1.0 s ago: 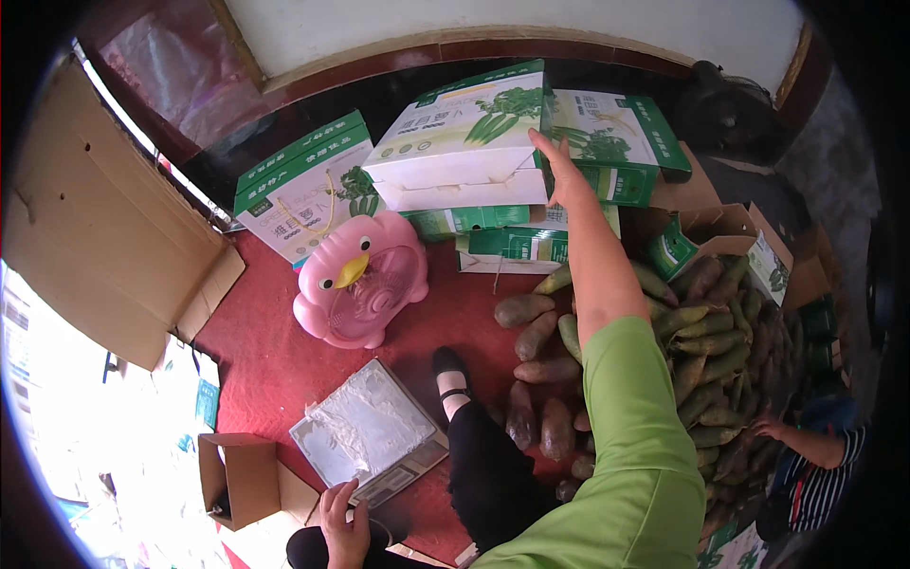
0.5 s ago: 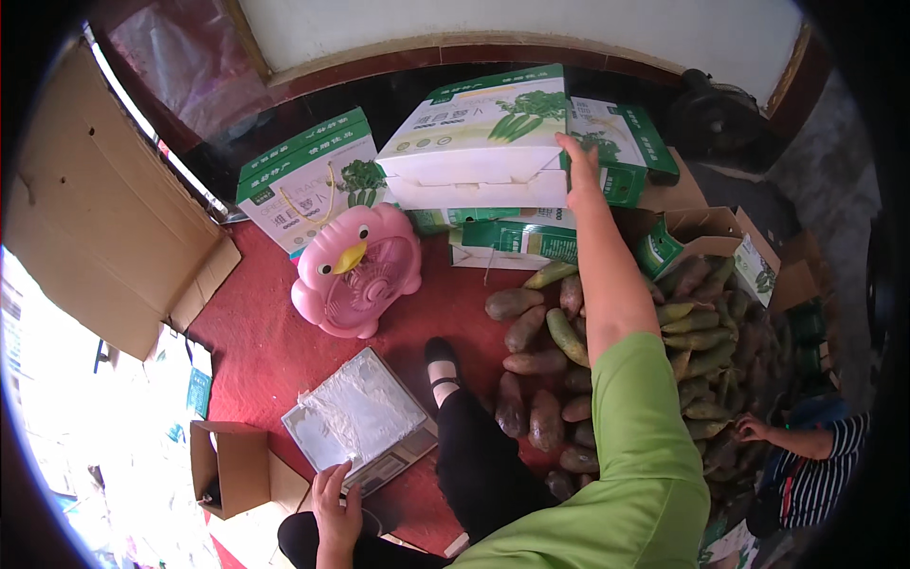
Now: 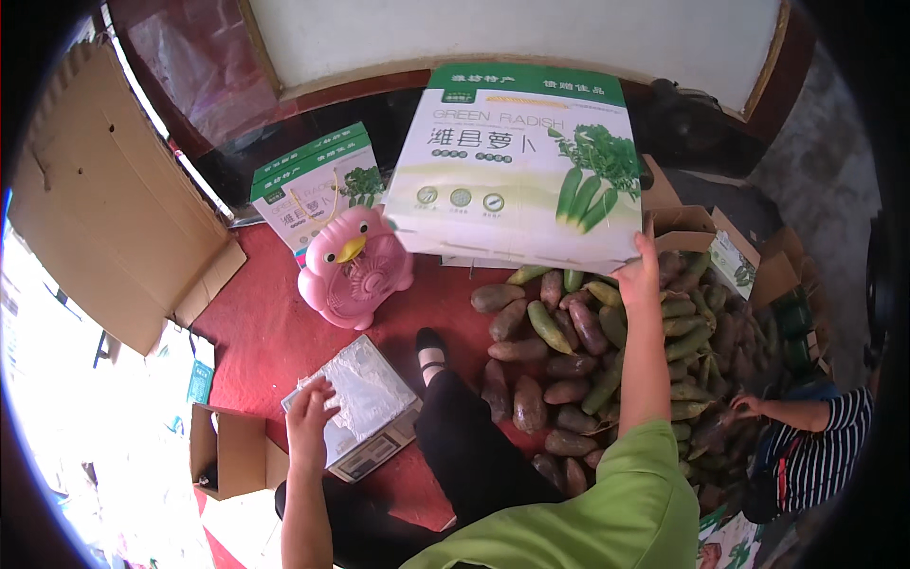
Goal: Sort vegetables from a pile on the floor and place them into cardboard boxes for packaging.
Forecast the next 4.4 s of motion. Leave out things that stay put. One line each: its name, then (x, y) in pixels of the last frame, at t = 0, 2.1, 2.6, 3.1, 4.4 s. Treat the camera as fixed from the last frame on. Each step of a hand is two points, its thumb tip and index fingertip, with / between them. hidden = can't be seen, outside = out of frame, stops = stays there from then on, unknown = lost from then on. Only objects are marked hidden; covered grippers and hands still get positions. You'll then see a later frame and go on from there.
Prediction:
green and white radish carton: (515, 164) (310, 390) (315, 399) stops
left hand: (317, 393)/(323, 380) (259, 451)/(254, 439) (294, 452)/(288, 424) (300, 465)/(302, 453) (309, 478)/(310, 461)
right hand: (638, 236)/(641, 211) (393, 341)/(389, 335) (473, 377)/(469, 366) (551, 425)/(552, 419) (575, 380)/(603, 358)

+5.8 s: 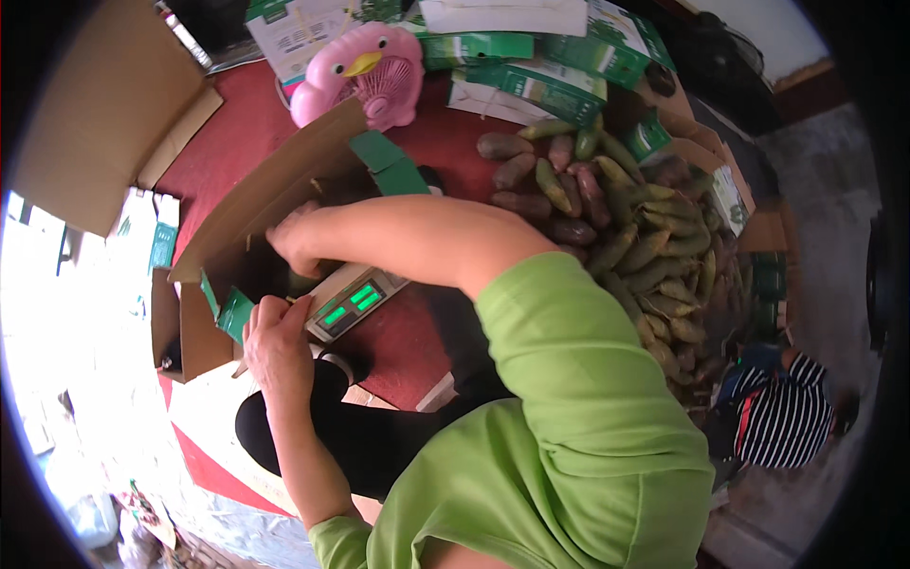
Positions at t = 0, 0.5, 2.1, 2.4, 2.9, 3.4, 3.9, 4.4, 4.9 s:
green and white radish carton: (291, 220) (302, 218) (301, 241) (289, 248) (294, 234) (317, 225) (316, 229) (308, 222) (297, 234)
long green radish: (627, 299) (627, 299) (540, 181) (287, 240) hidden hidden hidden hidden hidden
thick green radish: (587, 288) (587, 288) (587, 288) (587, 288) (587, 288) (587, 288) (573, 284) (569, 288) (554, 223)
left hand: (300, 320)/(306, 300) (290, 319)/(296, 300) (308, 331)/(312, 310) (311, 326)/(316, 305) (303, 322)/(309, 303) (288, 315)/(296, 293) (282, 323)/(289, 296) (299, 327)/(305, 303) (306, 329)/(310, 305)
right hand: (318, 278)/(286, 241) (371, 175)/(370, 143) (571, 224)/(576, 181) (358, 213)/(328, 191) (287, 269)/(265, 229) (577, 229)/(580, 209) (584, 299)/(591, 273) (579, 302)/(585, 275) (556, 243)/(566, 211)

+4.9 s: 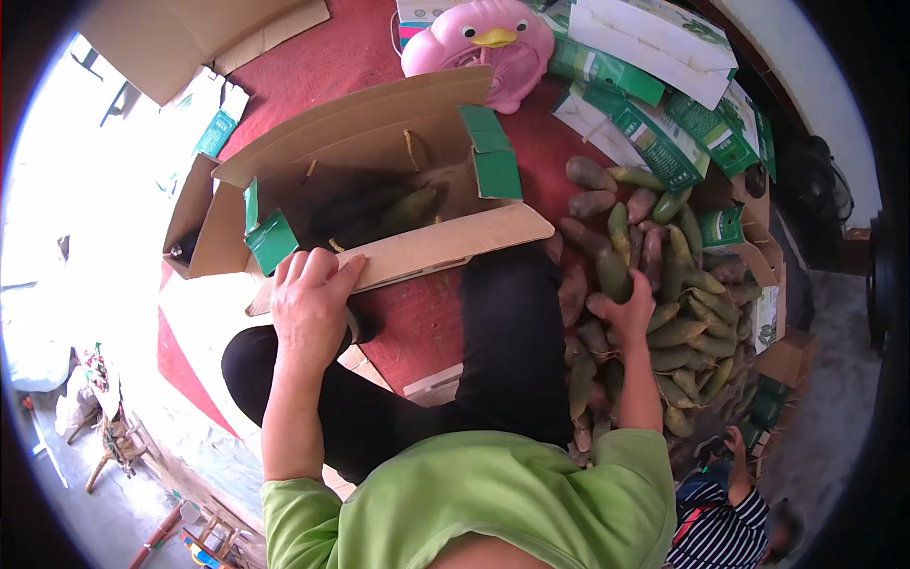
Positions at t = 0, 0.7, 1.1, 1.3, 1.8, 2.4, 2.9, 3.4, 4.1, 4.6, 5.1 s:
green and white radish carton: (377, 182) (335, 197) (349, 190) (376, 185) (402, 178) (404, 172) (389, 178) (378, 189) (364, 203) (363, 197) (395, 174)
thick green radish: (614, 276) (353, 118) (391, 164) (437, 212) (437, 212) (437, 212) (437, 212) (437, 212) hidden hidden hidden
thick green radish: (580, 384) (580, 384) (580, 384) (580, 384) (580, 384) (575, 385) (581, 370) (594, 339) (421, 77) (360, 176) (428, 181)
left hand: (345, 284)/(360, 261) (352, 278)/(364, 258) (350, 277)/(365, 258) (347, 280)/(363, 256) (338, 269)/(355, 248) (330, 264)/(348, 245) (346, 285)/(360, 264) (356, 296)/(367, 270) (354, 293)/(368, 267) (356, 291)/(368, 268) (336, 275)/(356, 250)
right hand: (608, 296)/(632, 271) (357, 172)/(363, 80) (391, 189)/(399, 121) (470, 171)/(467, 126) (613, 247)/(617, 227) (581, 373)/(598, 358) (569, 388)/(595, 371) (585, 357)/(611, 338) (418, 160)/(436, 31) (386, 191)/(357, 147) (561, 155)/(565, 117)

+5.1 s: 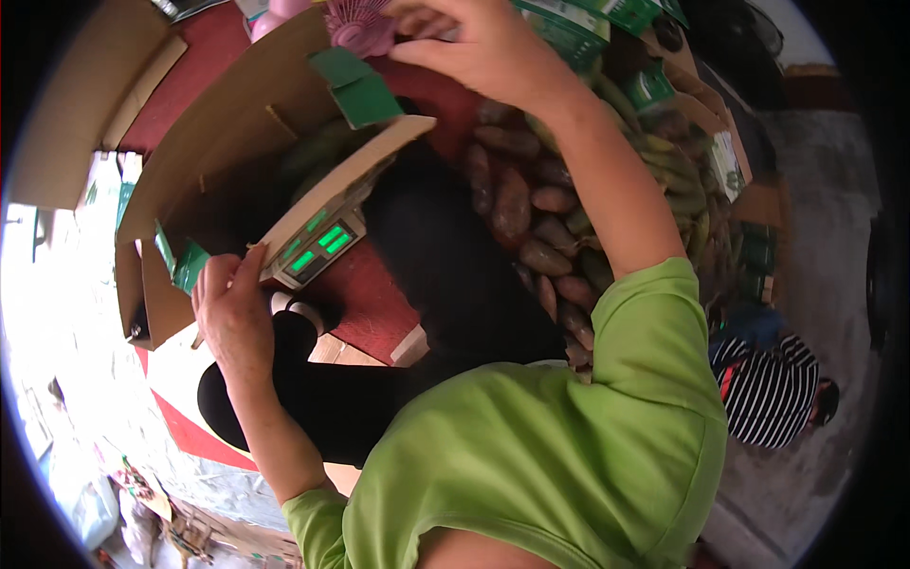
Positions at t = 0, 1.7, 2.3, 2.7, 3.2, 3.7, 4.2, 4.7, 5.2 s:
green and white radish carton: (263, 156) (278, 134) (250, 169) (247, 180) (218, 195) (256, 185) (277, 164) (284, 159) (275, 189)
yellowish green radish: hidden (617, 245) (630, 205) (598, 45) (216, 247) hidden hidden hidden hidden
left hand: (251, 278)/(257, 246) (247, 263)/(252, 238) (265, 271)/(266, 247) (267, 266)/(268, 245) (269, 262)/(268, 243) (261, 266)/(263, 247) (243, 262)/(230, 244) (216, 257)/(206, 242) (234, 260)/(221, 248)
right hand: (404, 56)/(396, 20) (571, 252)/(583, 255) (664, 199)/(672, 194) (698, 34)/(700, 7) (217, 172)/(187, 167) (357, 30)/(350, 29) (540, 237)/(538, 229) (595, 277)/(597, 273) (632, 306)/(640, 309)

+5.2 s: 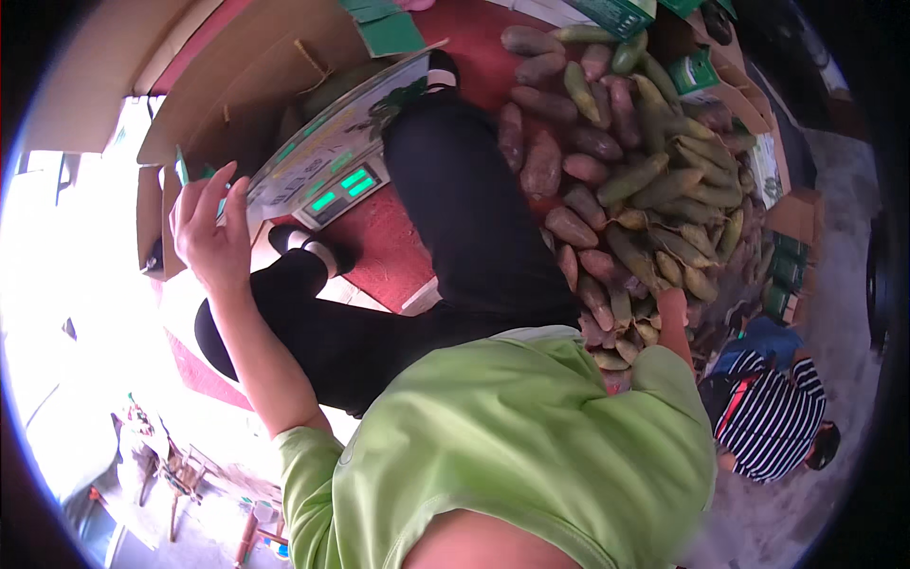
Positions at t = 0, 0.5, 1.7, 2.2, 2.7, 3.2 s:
green and white radish carton: (291, 114) (267, 104) (251, 119) (263, 125) (286, 97) (293, 93)
tapered green radish: (633, 259) (639, 218) (287, 98) (300, 110) hidden hidden
left hand: (244, 180)/(232, 168) (270, 204)/(258, 197) (262, 193)/(253, 191) (231, 193)/(223, 186) (203, 192)/(203, 181) (185, 197)/(189, 184)
right hand: (656, 292)/(664, 297) (673, 208)/(671, 211) (214, 40)/(242, 34) (569, 72)/(563, 73) (531, 221)/(535, 222) (550, 228)/(549, 233)

